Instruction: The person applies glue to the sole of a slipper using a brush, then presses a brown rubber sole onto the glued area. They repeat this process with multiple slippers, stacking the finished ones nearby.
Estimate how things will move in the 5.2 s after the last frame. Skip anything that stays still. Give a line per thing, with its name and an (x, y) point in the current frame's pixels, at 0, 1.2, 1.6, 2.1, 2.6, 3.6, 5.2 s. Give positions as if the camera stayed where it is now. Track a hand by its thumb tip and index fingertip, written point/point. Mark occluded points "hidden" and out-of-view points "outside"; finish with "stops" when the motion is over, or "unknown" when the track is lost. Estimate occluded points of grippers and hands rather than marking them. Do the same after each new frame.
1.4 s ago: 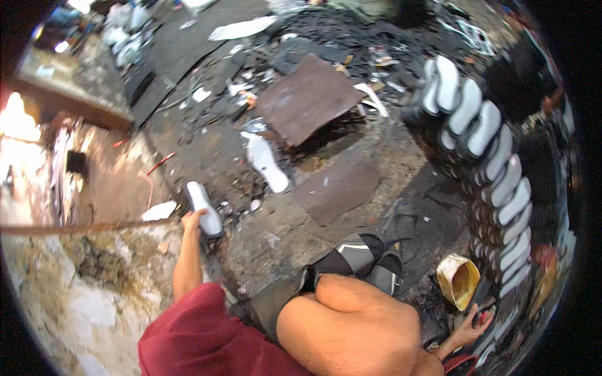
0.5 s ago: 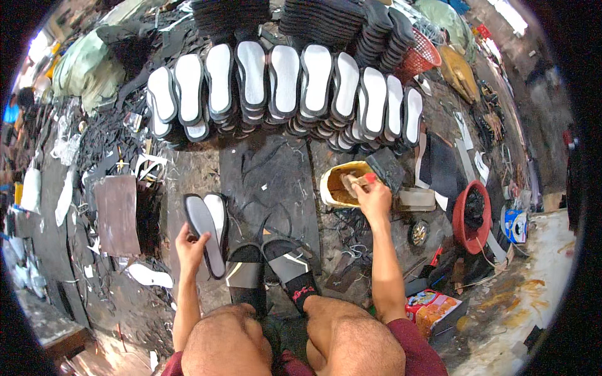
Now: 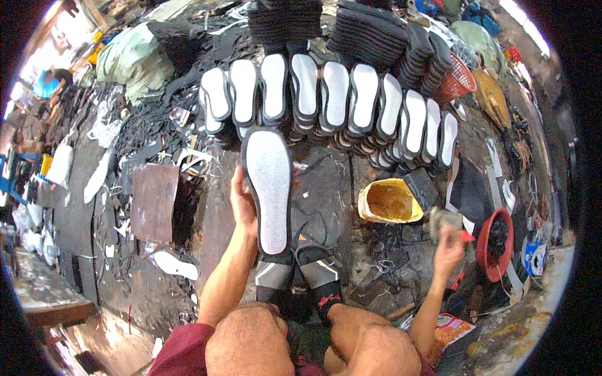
black slipper sole with white insert: (269, 191) (253, 193) (265, 200) (262, 203) (262, 198) (391, 129) (427, 128)
black slipper sole with white insert: (264, 224) (264, 224) (264, 224) (264, 224) (264, 224) (264, 224) (288, 199)
glue brush with red-tipped handle: (450, 228) (286, 248) (280, 224) (328, 155) (316, 180) (417, 170) (386, 190)
left hand: (229, 168)/(271, 156) (223, 164)/(257, 158) (230, 177)/(271, 167) (228, 183)/(265, 171) (231, 175)/(265, 165) (263, 189)/(253, 168) (254, 161)/(295, 156)
right hand: (438, 227)/(443, 227) (281, 252)/(282, 243) (285, 217)/(275, 201) (308, 166)/(307, 154) (300, 191)/(305, 183) (386, 173)/(423, 161) (402, 200)/(408, 185)

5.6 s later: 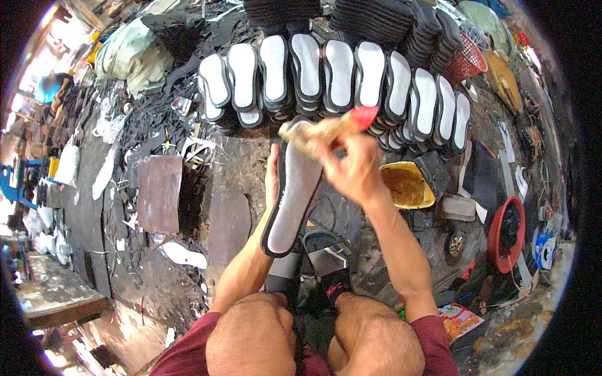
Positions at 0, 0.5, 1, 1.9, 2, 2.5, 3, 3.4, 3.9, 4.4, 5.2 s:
black slipper sole with white insert: (293, 191) (265, 181) (277, 192) (239, 175) (249, 165) (455, 115) (463, 117) stops
glue brush with red-tipped handle: (327, 129) (326, 139) (282, 164) (364, 211) (383, 189) (485, 172) (492, 189) (438, 259) (438, 259) hidden hidden
left hand: (263, 149)/(305, 142) (231, 155)/(264, 143) (225, 169)/(276, 148) (203, 152)/(237, 133) (206, 140)/(234, 123) (351, 188)/(355, 142) (264, 237)/(261, 209) (250, 190)/(287, 181) (291, 226)/(296, 196) (159, 233)/(161, 234) (206, 234)/(181, 219)
right hand: (312, 145)/(318, 138) (305, 156)/(310, 145) (278, 180)/(276, 166) (348, 216)/(353, 201) (359, 192)/(365, 175) (440, 165)/(470, 158) (467, 181)/(483, 180) (435, 237)/(447, 233) (350, 214)/(350, 212) (403, 244)/(408, 245) (274, 186)/(273, 160)

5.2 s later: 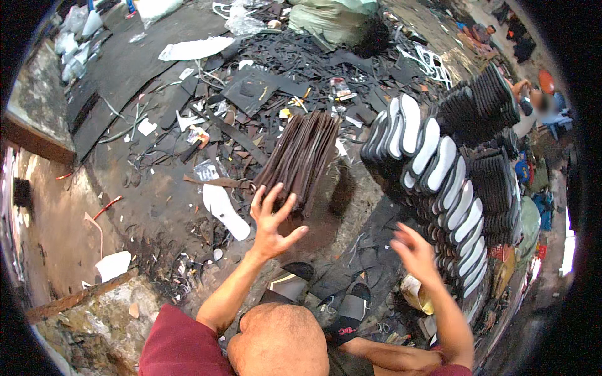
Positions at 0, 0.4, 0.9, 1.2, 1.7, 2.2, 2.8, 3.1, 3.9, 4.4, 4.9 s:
stack of brown rubber sheets: (299, 162) (305, 169) (319, 172) (324, 196) (328, 199) (335, 198) (303, 210) (321, 204) stops
smaller stack of brown rubber sheets: hidden hidden hidden hidden hidden hidden (332, 184) (339, 171) (357, 155) (336, 160) (343, 149)
left hand: (305, 230)/(294, 196) (259, 185)/(260, 180) (353, 216)/(342, 169) (335, 237)/(340, 218) (273, 221)/(273, 215) (295, 237)/(284, 216) (284, 232)/(281, 218) (274, 234)/(271, 221) (289, 214)/(291, 224) (305, 226)/(296, 230) (344, 166)/(342, 170)
right hand: (393, 245)/(401, 225) (315, 191)/(342, 156) (350, 218)/(349, 192) (353, 237)/(361, 224) (298, 250)/(302, 208) (314, 242)/(321, 217) (326, 220)/(342, 196) (351, 190)/(362, 166) (373, 146)/(375, 135) (336, 158)/(342, 138) (341, 141)/(342, 128)

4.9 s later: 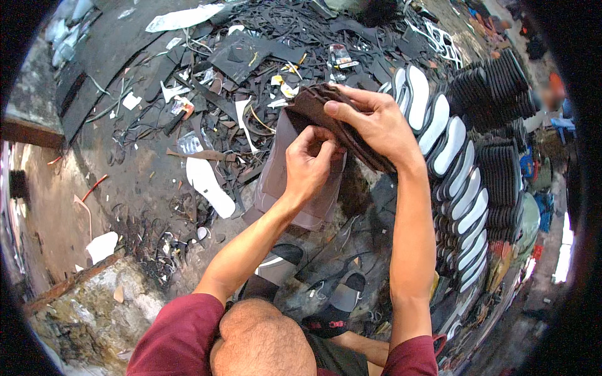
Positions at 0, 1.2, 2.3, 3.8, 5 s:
smaller stack of brown rubber sheets: (334, 118) (306, 118) (339, 108) (330, 104) (335, 87)
left hand: (335, 138)/(332, 142) (277, 121)/(288, 130) (261, 193)/(267, 191) (315, 141)/(325, 137) (310, 204)/(309, 182)
right hand: (331, 108)/(333, 93) (309, 125)/(318, 108) (347, 86)/(352, 77) (323, 127)/(338, 97) (364, 97)/(370, 59)

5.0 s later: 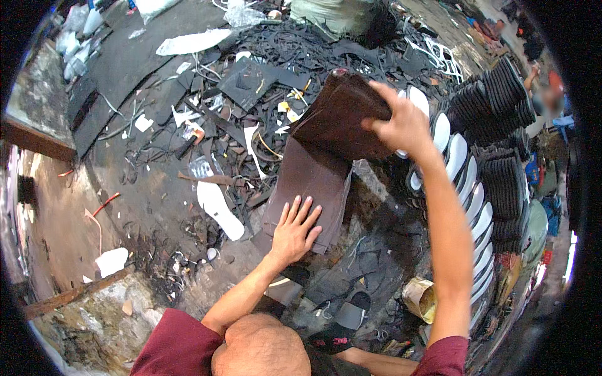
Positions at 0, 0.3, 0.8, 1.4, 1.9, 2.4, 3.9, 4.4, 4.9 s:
smaller stack of brown rubber sheets: (343, 115) (393, 35) (342, 87) (341, 96) stops
single brown rubber sheet: (309, 191) (309, 191) (318, 191) (412, 210) (398, 257) (398, 263) (398, 263) (396, 238) (391, 257)
black slipper sole with white insert: (408, 124) (408, 124) (408, 124) (408, 124) (408, 124) (403, 110) (467, 271) (391, 291) (362, 282)
left hand: (320, 228)/(319, 207) (313, 221)/(311, 200) (302, 182)/(293, 166) (312, 190)/(305, 169) (347, 177)/(355, 160) (407, 140)/(390, 121) (404, 258)/(406, 237) (394, 228)/(389, 223) (383, 255)/(382, 253)
right hand: (370, 125)/(375, 87) (406, 41)/(415, 14) (317, 105)/(326, 86) (455, 184)/(454, 155) (394, 307)/(410, 300) (419, 190)/(427, 176) (487, 313)/(500, 309) (428, 311)/(434, 302) (391, 304)/(397, 294)

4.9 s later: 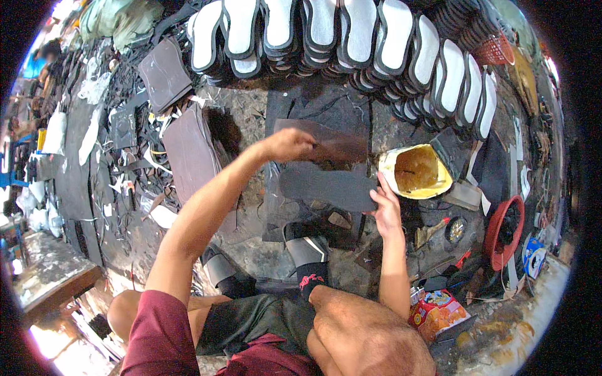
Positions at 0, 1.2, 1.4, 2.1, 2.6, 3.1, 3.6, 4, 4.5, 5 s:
single brown rubber sheet: (325, 144) (316, 150) (316, 150) (316, 150) (317, 151) (245, 230) (216, 265) (241, 245) (319, 227) (320, 215)
black slipper sole with white insert: (327, 188) (317, 178) (316, 181) (315, 177) (317, 178) (299, 190) (255, 222) (271, 212) (286, 203) (303, 180)
left hand: (310, 150)/(314, 146) (275, 179)/(268, 174) (275, 179)/(268, 174) (276, 178)/(269, 172) (272, 177)/(266, 170) (231, 180)/(246, 156) (208, 196)/(252, 171) (238, 182)/(285, 156) (287, 218)/(281, 160) (295, 197)/(297, 183)
right hand: (373, 191)/(378, 173) (361, 181)/(368, 167) (358, 183)/(365, 169) (355, 181)/(363, 169) (358, 183)/(366, 174) (295, 217)/(312, 163) (285, 246)/(292, 242) (300, 213)/(320, 184) (308, 195)/(317, 173) (321, 179)/(318, 168)

